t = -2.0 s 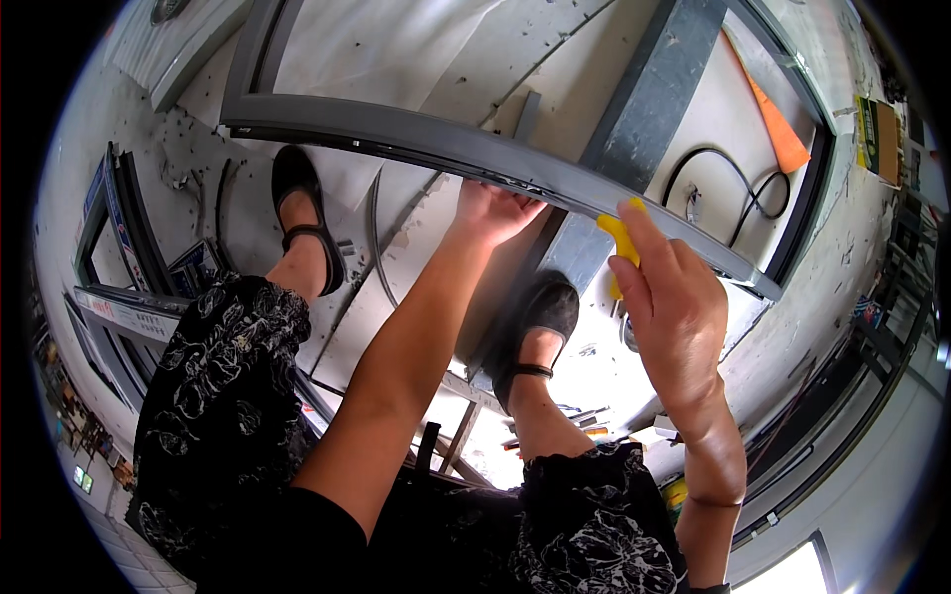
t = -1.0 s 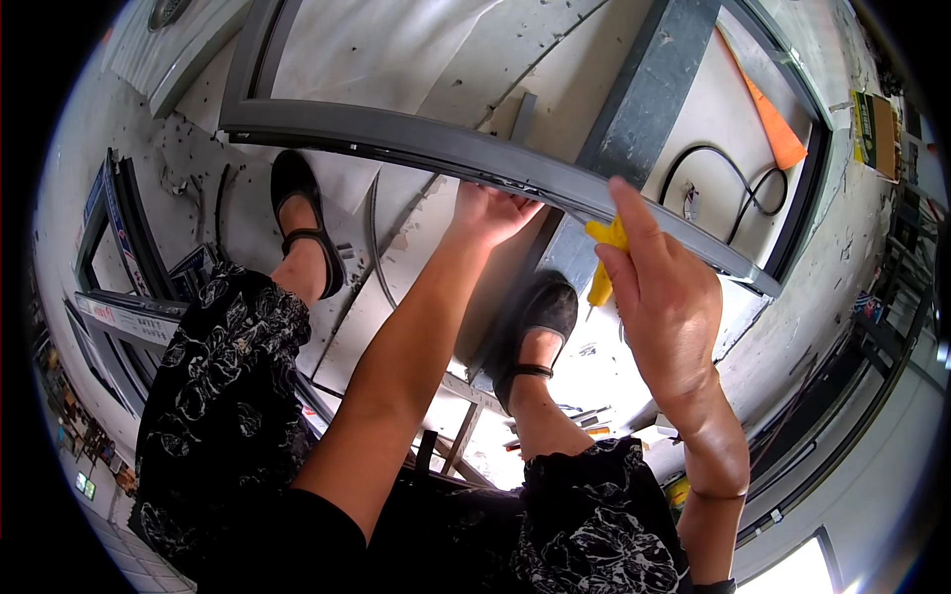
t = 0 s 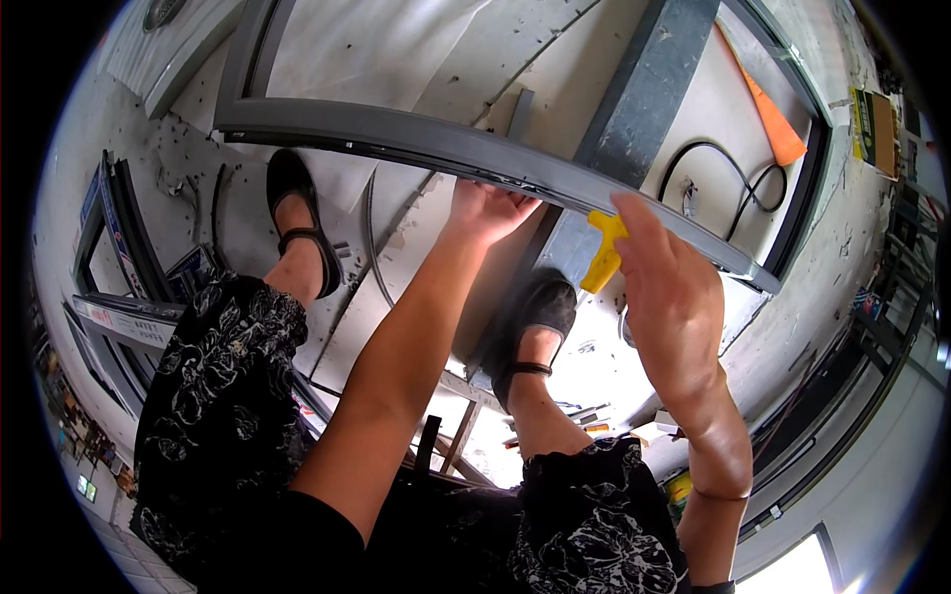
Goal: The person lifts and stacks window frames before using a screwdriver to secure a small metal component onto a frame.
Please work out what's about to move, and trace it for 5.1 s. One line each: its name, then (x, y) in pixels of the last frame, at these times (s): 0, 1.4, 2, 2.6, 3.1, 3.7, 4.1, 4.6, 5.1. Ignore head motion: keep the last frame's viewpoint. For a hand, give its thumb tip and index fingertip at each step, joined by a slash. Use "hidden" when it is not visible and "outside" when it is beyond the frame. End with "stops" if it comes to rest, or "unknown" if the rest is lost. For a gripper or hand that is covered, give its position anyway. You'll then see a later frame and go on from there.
yellow T-handle hex key: (606, 241) (585, 256) (594, 238) (604, 235) (593, 227) (565, 213) (573, 271) (518, 227) (517, 212)
left hand: (488, 151)/(516, 151) (484, 148)/(517, 150) (487, 148)/(516, 150) (482, 148)/(514, 151) (483, 148)/(512, 153) (462, 153)/(484, 157) (453, 206)/(464, 205) (492, 209)/(505, 209) (513, 203)/(534, 205)
right hand: (622, 268)/(623, 224) (603, 253)/(593, 219) (607, 288)/(595, 218) (596, 244)/(626, 219) (555, 235)/(562, 238) (546, 184)/(537, 212) (589, 264)/(589, 236) (561, 231)/(566, 233) (567, 235)/(564, 235)

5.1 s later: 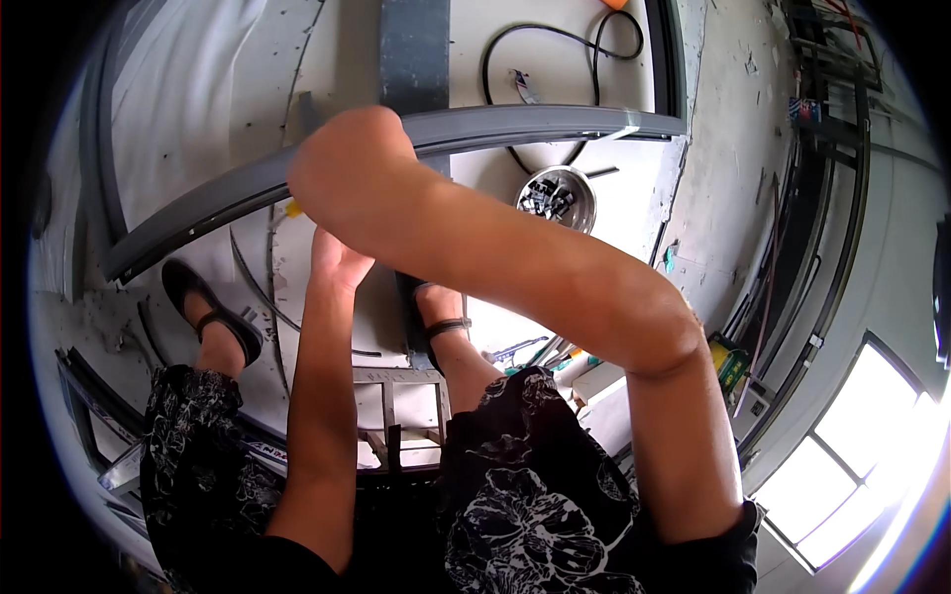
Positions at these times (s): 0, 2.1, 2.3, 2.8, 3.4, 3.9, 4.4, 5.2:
yellow T-handle hex key: (296, 206) (449, 345) (423, 356) (411, 369) (401, 339) (395, 320) (372, 289) (302, 189)
small metal screw: hidden (490, 191) (450, 190) (417, 204) (320, 181) (304, 187) (292, 191) hidden
left hand: (344, 192)/(366, 182) (457, 253)/(471, 298) (433, 255)/(451, 297) (406, 266)/(429, 310) (342, 239)/(382, 272) (331, 222)/(356, 240) (318, 200)/(329, 213) (294, 195)/(298, 177)
right hand: (352, 196)/(353, 197) (504, 188)/(491, 176) (467, 188)/(454, 179) (427, 201)/(414, 192) (429, 316)/(398, 272) (421, 307)/(378, 271) (394, 284)/(349, 241) (247, 192)/(266, 167)

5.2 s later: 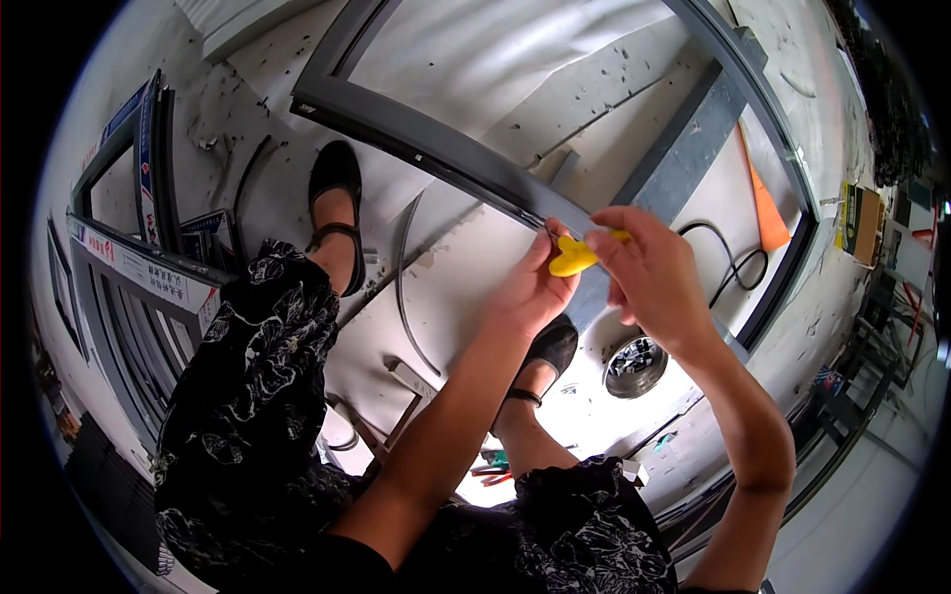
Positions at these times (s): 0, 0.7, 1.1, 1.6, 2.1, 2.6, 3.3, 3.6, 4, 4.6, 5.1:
yellow T-handle hex key: (581, 252) (568, 206) (575, 254) (567, 255) (591, 255) (572, 267) (580, 266) (571, 226) (590, 259) (554, 267) (579, 256)
left hand: (537, 230)/(551, 223) (542, 214)/(558, 217) (544, 223)/(558, 229) (542, 220)/(557, 228) (545, 232)/(561, 230) (541, 216)/(559, 229) (536, 223)/(552, 229) (538, 211)/(568, 218) (540, 224)/(557, 222) (547, 217)/(559, 231) (536, 232)/(551, 231)
right hand: (596, 240)/(602, 229) (593, 276)/(565, 238) (563, 275)/(566, 223) (599, 303)/(572, 263) (602, 294)/(606, 271) (605, 288)/(579, 244) (608, 277)/(604, 229) (588, 294)/(558, 258) (588, 255)/(592, 208) (588, 298)/(563, 247) (579, 248)/(591, 197)

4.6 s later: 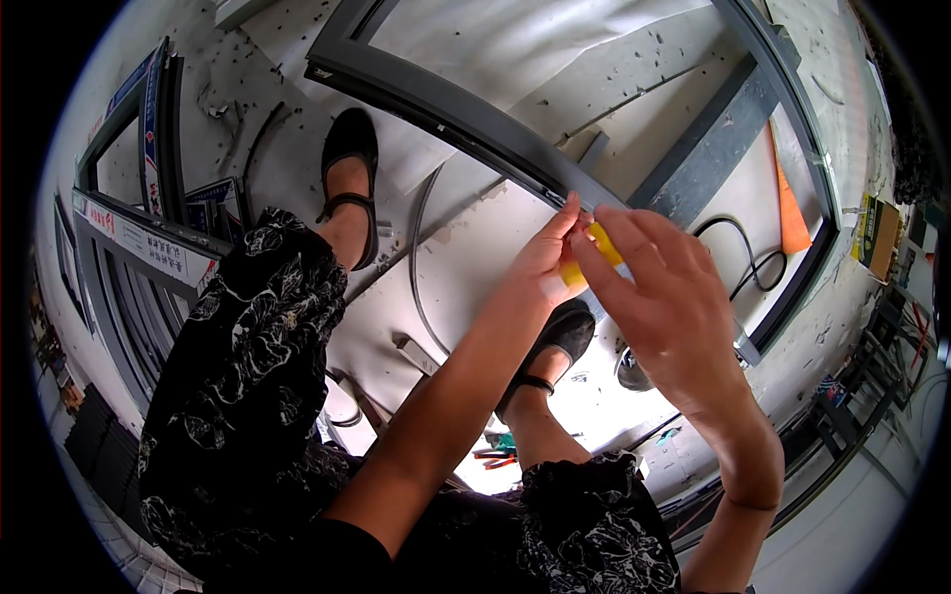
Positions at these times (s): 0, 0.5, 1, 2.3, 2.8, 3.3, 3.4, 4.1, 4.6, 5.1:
yellow T-handle hex key: (594, 251) (621, 242) (632, 229) (620, 253) (611, 239) (601, 224) (597, 226) (607, 235) (614, 235) (618, 229)
left hand: (588, 196)/(599, 213) (574, 211)/(590, 212) (589, 193)/(608, 208) (588, 212)/(603, 213) (591, 206)/(601, 208) (540, 217)/(546, 221) (529, 214)/(537, 216) (528, 135)/(528, 145) (525, 135)/(528, 145) (529, 135)/(528, 154)
right hand: (631, 289)/(612, 230) (626, 233)/(642, 179) (640, 277)/(617, 232) (617, 215)/(639, 181) (624, 231)/(609, 224) (587, 235)/(608, 218) (579, 243)/(596, 218) (564, 237)/(582, 256) (590, 208)/(585, 229) (594, 200)/(592, 225)

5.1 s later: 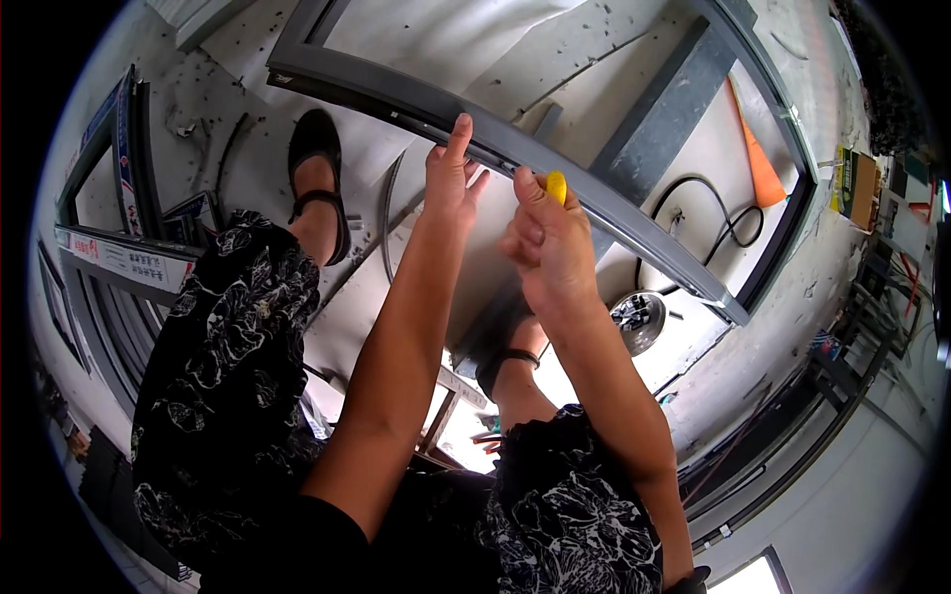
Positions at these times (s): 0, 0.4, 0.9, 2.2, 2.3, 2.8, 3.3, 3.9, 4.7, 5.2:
yellow T-handle hex key: (556, 190) (554, 192) (555, 187) (593, 229) (659, 212) (659, 237) (635, 215) (649, 193) (602, 198) (594, 200)
grey aluminium window frame: (520, 151) (520, 151) (520, 151) (520, 151) (520, 151) (520, 151) (521, 160) (529, 88) (513, 119) (530, 130)
left hand: (467, 118)/(470, 138) (459, 121)/(473, 139) (460, 119)/(474, 148) (429, 128)/(450, 134) (431, 128)/(453, 133) (453, 166)/(462, 170) (464, 154)/(478, 150) (463, 75)/(496, 54) (480, 158)/(507, 151) (482, 183)/(508, 182)
right hand: (527, 165)/(531, 190) (523, 171)/(528, 190) (526, 166)/(537, 192) (553, 214)/(564, 213) (616, 191)/(620, 192) (639, 245)/(656, 226) (613, 234)/(635, 209) (613, 209)/(645, 177) (575, 213)/(601, 186) (572, 216)/(594, 192)

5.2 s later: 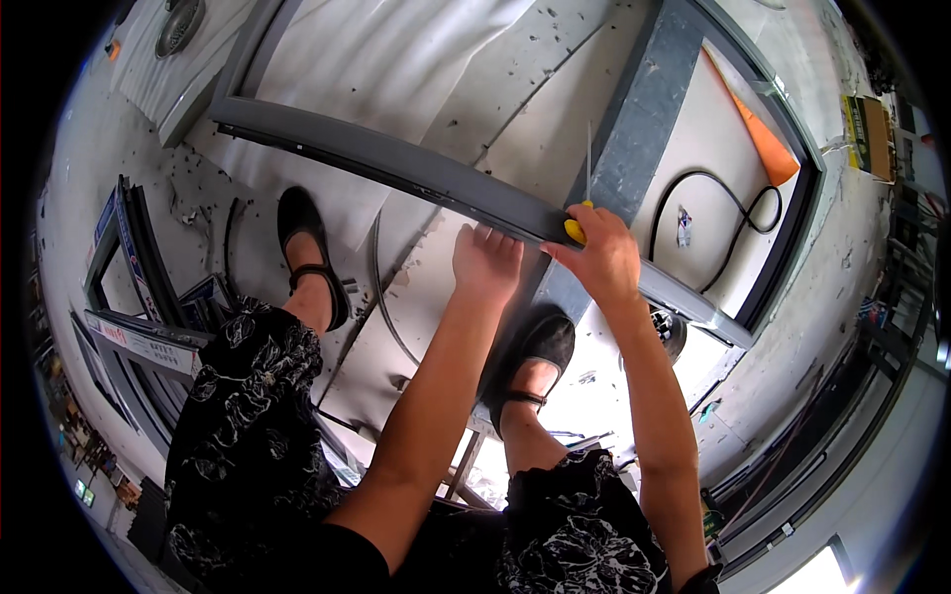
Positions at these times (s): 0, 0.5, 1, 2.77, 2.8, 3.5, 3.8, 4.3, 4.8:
yellow T-handle hex key: (578, 224) (663, 363) (636, 338) (628, 320) (620, 321) (599, 347) (646, 379) (652, 400) (652, 400)
grey aluminium window frame: (453, 183) (716, 370) stops
steel bowl of small metal parts: (658, 336) (658, 336) (658, 336) (631, 329) (624, 330) (595, 352) (595, 352) (595, 353) (592, 364)
left hand: (463, 227)/(486, 223) (476, 240)/(499, 233) (476, 241)/(502, 236) (477, 334)/(487, 340) (476, 334)/(486, 340) (556, 370)/(554, 370) (545, 363)/(545, 360) (563, 363)/(549, 354) (565, 346)/(560, 339)
right hand: (554, 247)/(572, 217) (651, 355)/(671, 344) (652, 365)/(664, 362) (613, 357)/(607, 357) (604, 359)/(598, 360) (607, 358)/(607, 355) (618, 393)/(618, 388) (611, 364)/(633, 359) (602, 387)/(606, 385)

